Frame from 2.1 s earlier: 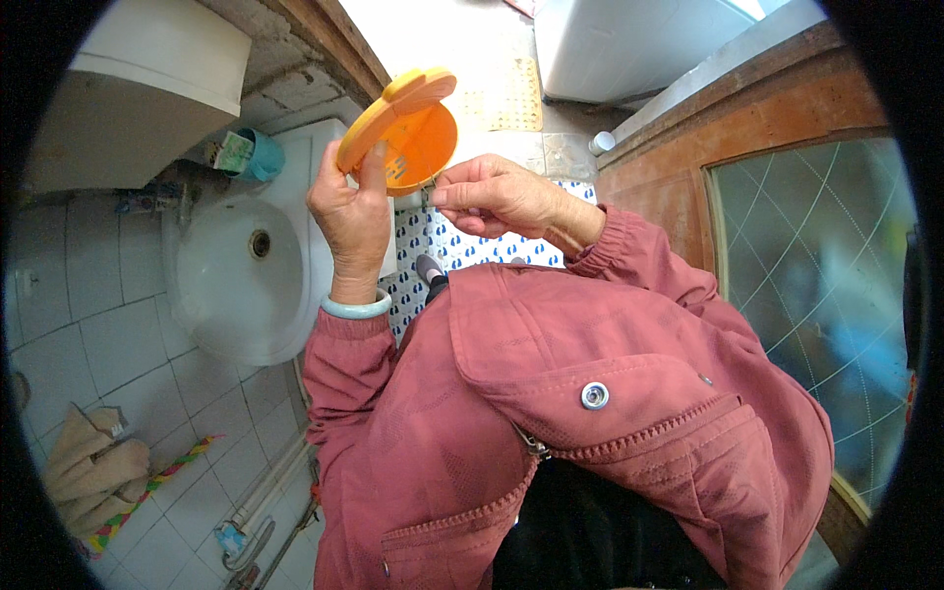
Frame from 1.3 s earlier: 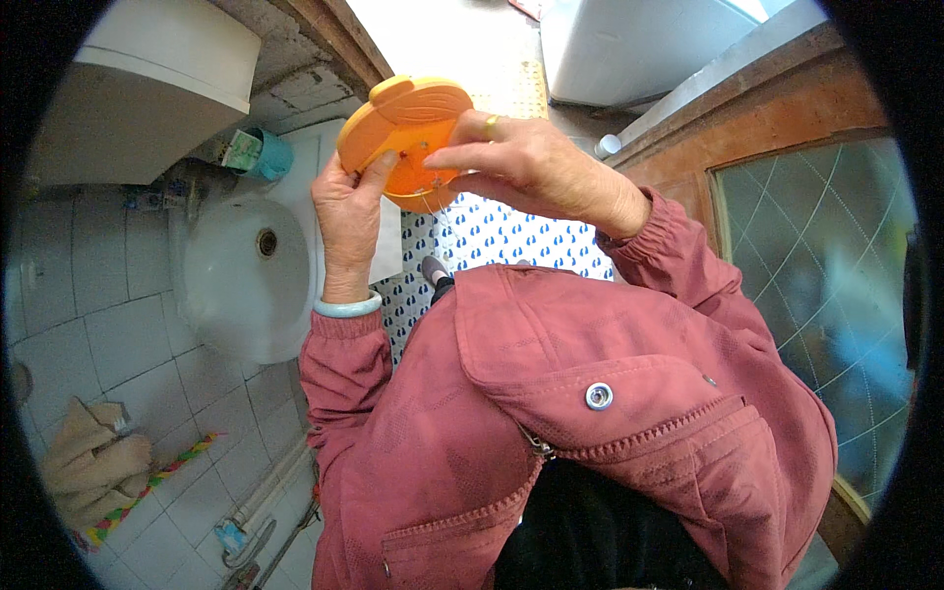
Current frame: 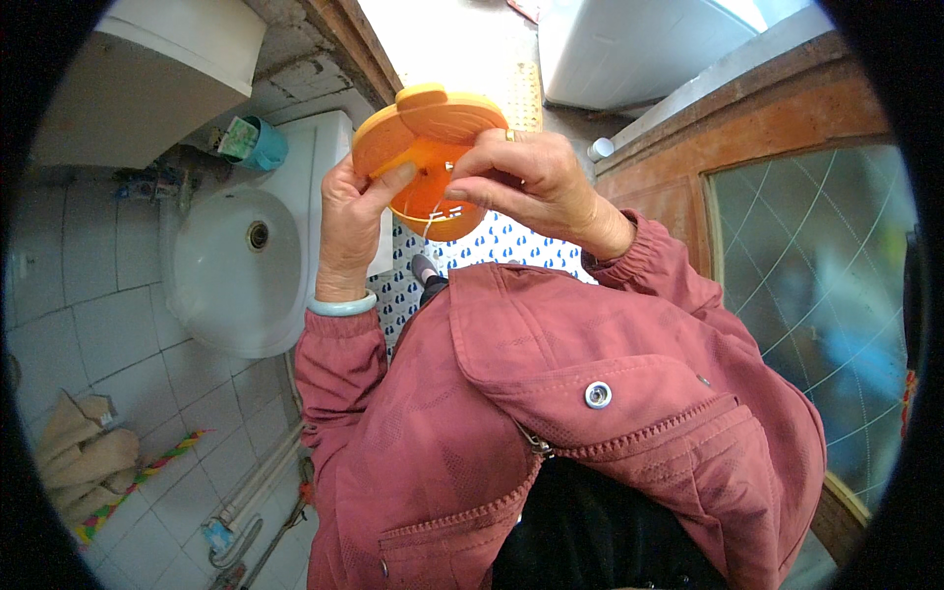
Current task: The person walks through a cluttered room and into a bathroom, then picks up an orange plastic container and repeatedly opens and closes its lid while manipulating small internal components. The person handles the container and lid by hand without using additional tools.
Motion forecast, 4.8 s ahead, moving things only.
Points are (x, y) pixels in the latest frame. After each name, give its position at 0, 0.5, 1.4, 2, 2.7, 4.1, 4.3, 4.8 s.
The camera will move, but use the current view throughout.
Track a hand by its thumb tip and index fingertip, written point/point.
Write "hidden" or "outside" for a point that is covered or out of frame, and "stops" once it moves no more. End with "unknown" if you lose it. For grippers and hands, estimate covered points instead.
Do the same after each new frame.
left hand: (409, 168)/(407, 138) (415, 166)/(409, 139) (414, 165)/(402, 132) (412, 165)/(399, 138) (404, 160)/(393, 138) (403, 160)/(392, 142) (405, 161)/(394, 144) (409, 160)/(403, 158)
right hand: (457, 195)/(465, 178) (465, 189)/(478, 179) (467, 168)/(489, 173) (463, 170)/(476, 171) (454, 177)/(455, 173) (437, 182)/(451, 174) (437, 179)/(446, 171) (443, 187)/(449, 179)

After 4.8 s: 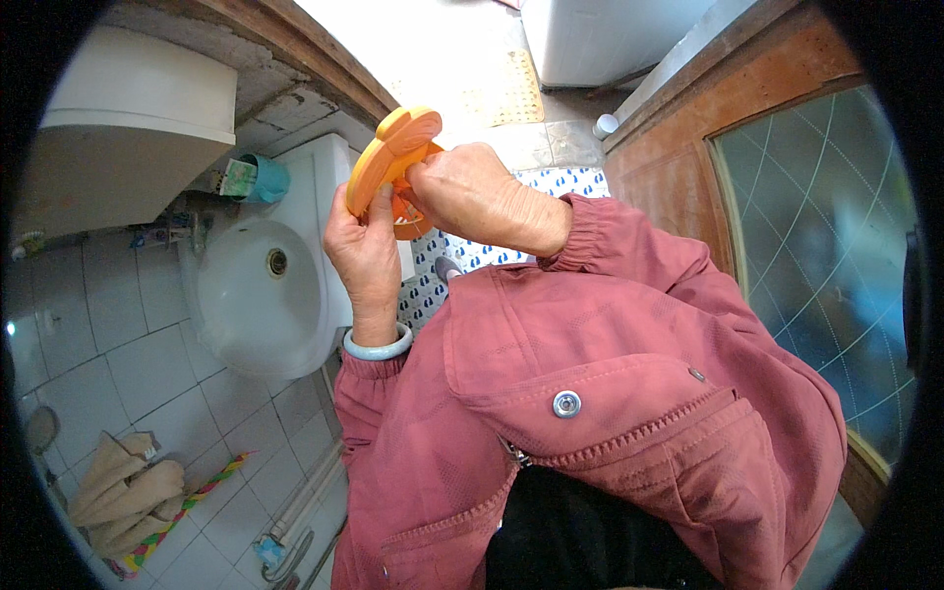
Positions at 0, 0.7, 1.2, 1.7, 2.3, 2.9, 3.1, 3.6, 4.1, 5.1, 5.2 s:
orange plastic holder: (394, 168) (398, 173) (400, 173) (400, 172) (404, 169) (403, 168) (406, 170) (391, 168) (386, 163) (361, 143) (361, 142)
thin pale string: (409, 221) (413, 221) (415, 220) (415, 218) (418, 213) (416, 209) (420, 212) (416, 208) (411, 204) (391, 180) (390, 180)
left hand: (386, 181)/(381, 179) (388, 184)/(385, 183) (390, 184)/(387, 185) (389, 182)/(387, 177) (393, 176)/(390, 174) (392, 176)/(387, 167) (396, 179)/(390, 170) (381, 179)/(375, 169) (381, 173)/(373, 168) (355, 159)/(346, 160) (355, 157)/(346, 159)
right hand: (428, 199)/(433, 190) (429, 202)/(426, 197) (429, 209)/(418, 200) (420, 201)/(426, 179) (416, 193)/(421, 179) (417, 187)/(424, 174) (420, 183)/(426, 173) (429, 232)/(402, 211) (414, 173)/(407, 171) (401, 144)/(404, 129) (401, 144)/(403, 130)

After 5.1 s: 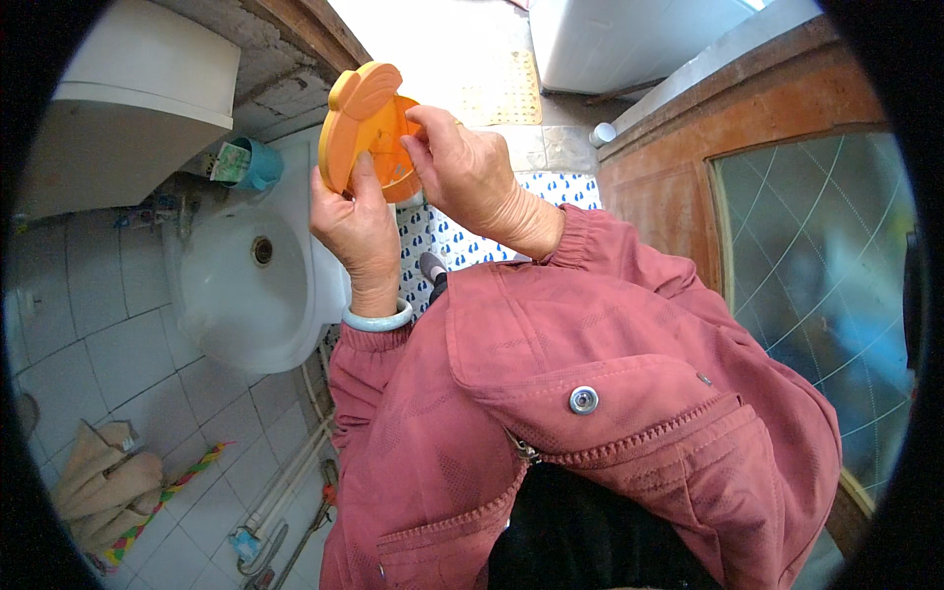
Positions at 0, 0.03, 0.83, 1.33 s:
right hand: (413, 140)/(418, 125) (413, 140)/(418, 126) (406, 139)/(408, 127) (407, 148)/(414, 143)

